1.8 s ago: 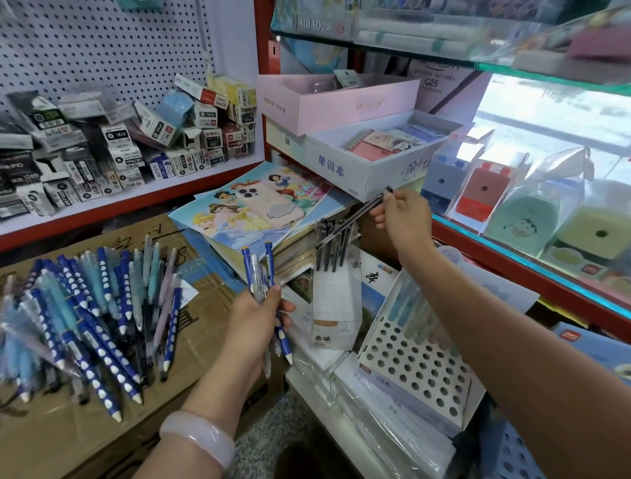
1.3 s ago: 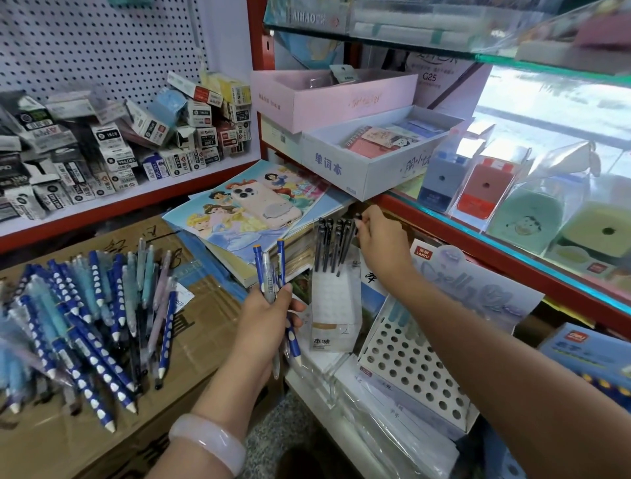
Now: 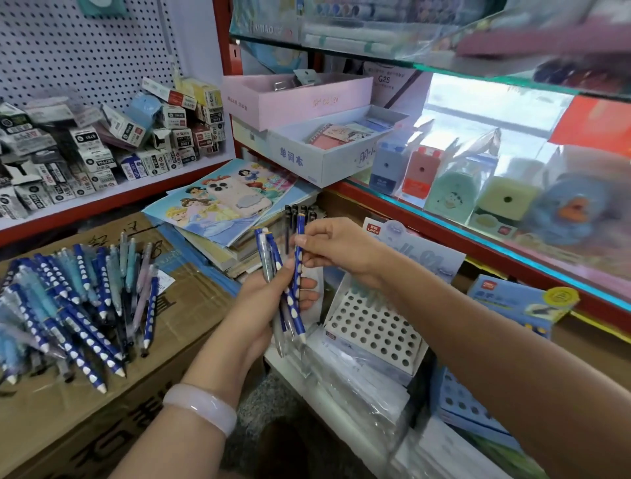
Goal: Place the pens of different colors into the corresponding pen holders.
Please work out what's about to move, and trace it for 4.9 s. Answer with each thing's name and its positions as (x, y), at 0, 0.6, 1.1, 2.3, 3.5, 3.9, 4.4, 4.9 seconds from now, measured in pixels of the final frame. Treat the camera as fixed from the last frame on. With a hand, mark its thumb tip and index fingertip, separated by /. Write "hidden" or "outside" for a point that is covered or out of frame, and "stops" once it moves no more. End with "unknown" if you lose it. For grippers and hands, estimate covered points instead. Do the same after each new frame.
first bunch of assorted pens: (277, 286) (357, 341) (370, 335) (380, 345) (379, 338) (379, 341) (375, 337) (310, 295)
blue white-dotted pen: (298, 267) (503, 317) (505, 342) (494, 339) stops
blue white-dotted pen: hidden hidden (373, 334) (406, 337) (499, 344) stops
blue white-dotted pen: hidden hidden hidden (383, 342) (380, 334) (381, 334) (381, 330) (315, 287)
pale pink pen: hidden hidden hidden hidden (383, 324) (386, 332) (389, 320) (427, 275)
translucent grey pen: hidden hidden hidden (373, 356) (371, 352) (371, 352) (367, 350) (306, 309)
left hand: (293, 258)/(308, 268) (374, 324)/(378, 336) (388, 322)/(396, 326) (405, 333)/(414, 333) (397, 325)/(407, 322) (399, 327)/(405, 319) (398, 324)/(406, 322) (325, 283)/(333, 286)
right hand: (292, 239)/(295, 248) (513, 288)/(531, 307) (501, 325)/(509, 332) (426, 308)/(418, 317) (504, 334)/(513, 344) (516, 329)/(519, 327) (411, 288)/(408, 297) (448, 253)/(446, 259)

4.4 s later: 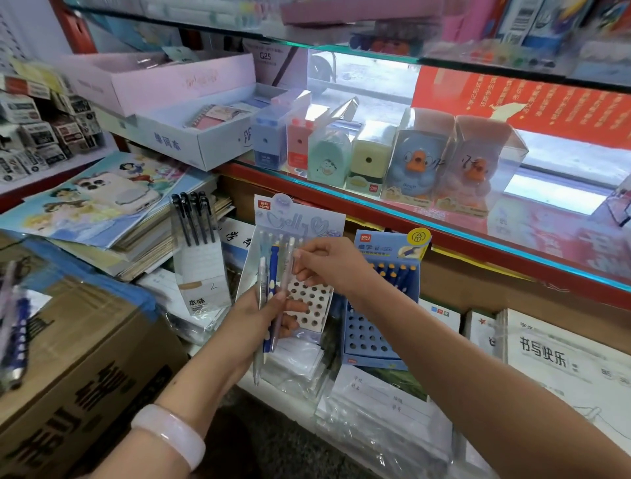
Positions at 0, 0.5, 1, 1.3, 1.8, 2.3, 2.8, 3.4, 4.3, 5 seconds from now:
first bunch of assorted pens: (266, 304) (201, 279) (202, 273) (209, 274) (229, 286) hidden hidden hidden hidden hidden
blue white-dotted pen: (271, 296) (205, 269) (202, 263) (212, 262) (237, 263) (264, 282) (401, 272) (405, 285) hidden hidden
pale pink pen: (283, 286) (317, 240) (305, 256) (300, 259) (300, 264) (300, 264) (300, 264) (300, 264) hidden hidden
translucent grey pen: (259, 318) (198, 294) (202, 289) (209, 288) (224, 298) (242, 322) (245, 318) (272, 307) (282, 305) (300, 246)
left hand: (285, 287)/(293, 284) (215, 264)/(225, 266) (210, 260)/(217, 262) (219, 259)/(227, 263) (240, 267)/(254, 265) (266, 283)/(282, 286) (269, 295)/(266, 303) (279, 287)/(294, 282) (284, 300)/(286, 293) (229, 292)/(216, 267)
right hand: (295, 252)/(292, 261) (328, 216)/(327, 221) (306, 239)/(309, 243) (303, 243)/(305, 246) (307, 262)/(303, 274) (272, 251)/(266, 257) (406, 246)/(412, 253) (404, 272)/(406, 266) (354, 252)/(356, 253) (316, 214)/(313, 217)

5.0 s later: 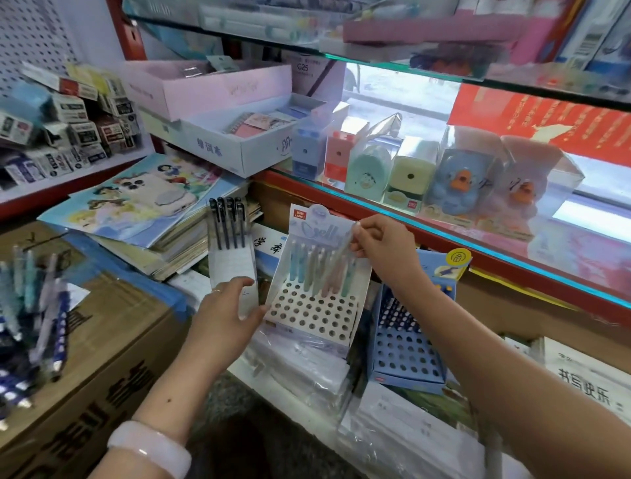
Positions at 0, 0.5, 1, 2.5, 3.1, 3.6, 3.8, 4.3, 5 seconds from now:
translucent grey pen: (337, 259) (312, 268) (308, 268) hidden hidden hidden hidden hidden hidden
left hand: (266, 301)/(253, 274) (252, 306)/(242, 276) (250, 306)/(240, 275) (5, 308)/outside outside outside outside outside outside
right hand: (355, 227)/(352, 230) (312, 245)/(313, 247) (307, 243)/(309, 244) (102, 255)/(105, 238) outside outside outside outside outside

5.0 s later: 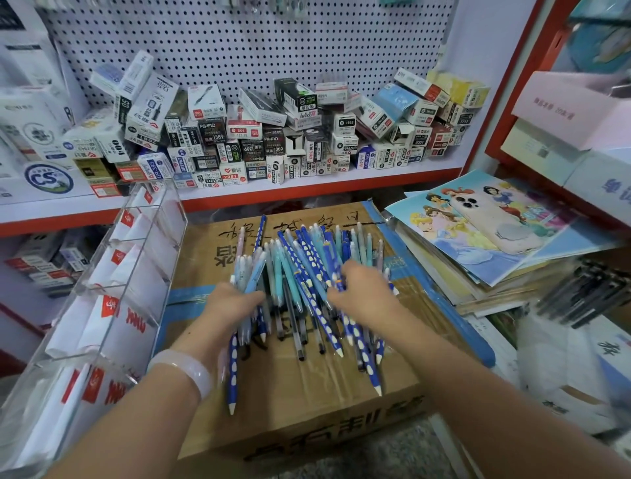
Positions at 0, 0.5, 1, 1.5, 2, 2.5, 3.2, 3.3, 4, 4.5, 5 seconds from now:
bunch of pastel and dotted pens: (242, 311) (233, 313) (237, 308) (301, 303) (557, 334) outside outside outside outside outside outside
pale grey-green pen: hidden (355, 270) (359, 267) (332, 265) outside outside outside outside outside outside outside
translucent pink pen: hidden hidden (247, 265) (318, 236) (608, 221) outside outside outside outside outside outside
left hand: (261, 294)/(253, 302) (253, 298)/(246, 297) (247, 297)/(245, 288) (315, 284)/(319, 268) (595, 279)/(601, 285) outside outside outside outside outside outside
right hand: (329, 288)/(339, 286) (330, 242)/(348, 250) (354, 240)/(356, 244) (331, 225)/(314, 240) outside outside outside outside outside outside outside

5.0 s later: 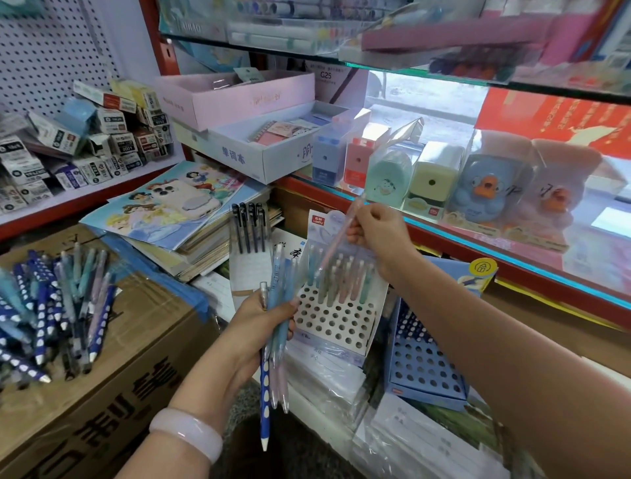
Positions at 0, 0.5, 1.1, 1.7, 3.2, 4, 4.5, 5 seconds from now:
bunch of pastel and dotted pens: (274, 336) (275, 330) (276, 332) (272, 335) (251, 326) (258, 329) (258, 340) (249, 339)
translucent pink pen: (341, 234) (362, 278) (354, 284) hidden hidden hidden hidden hidden
light blue pen: hidden hidden (288, 303) (286, 305) (311, 265) (306, 268) stops
light blue pen: hidden hidden hidden hidden hidden (264, 289) (287, 264) (317, 259)
left hand: (301, 301)/(296, 296) (297, 293)/(293, 288) (297, 295)/(293, 291) (293, 295)/(294, 292) (264, 287)/(267, 287) (276, 289)/(279, 288) (277, 295)/(282, 294) (264, 295)/(266, 299)
right hand: (356, 204)/(347, 213) (364, 260)/(368, 265) (359, 276)/(359, 281) (292, 265)/(292, 278) (311, 247)/(315, 246) (294, 239)/(292, 246) (296, 232)/(288, 239) (322, 239)/(323, 238)

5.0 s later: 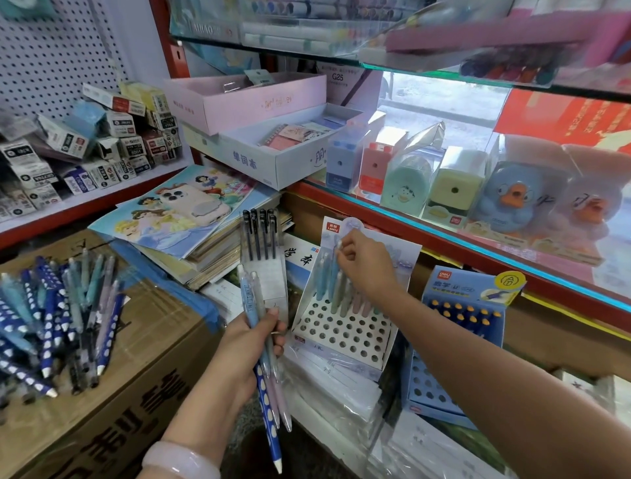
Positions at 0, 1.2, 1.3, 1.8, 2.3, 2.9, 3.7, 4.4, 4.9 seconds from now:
bunch of pastel and dotted pens: (263, 356) (263, 357) (263, 357) (263, 357) (265, 359) (263, 363) (264, 366) (266, 370) (269, 368)
light blue pen: (332, 269) (332, 277) stops
pale grey-green pen: hidden hidden hidden hidden (265, 314) (289, 298) (345, 290) (335, 297) (336, 296)
right hand: (337, 248)/(338, 247) (337, 254)/(338, 251) (335, 255)/(337, 249) (331, 252)/(330, 243) (328, 252)/(327, 244) (304, 251)/(294, 261) (353, 265)/(354, 271) (334, 281)/(333, 268) (269, 339)/(272, 353)

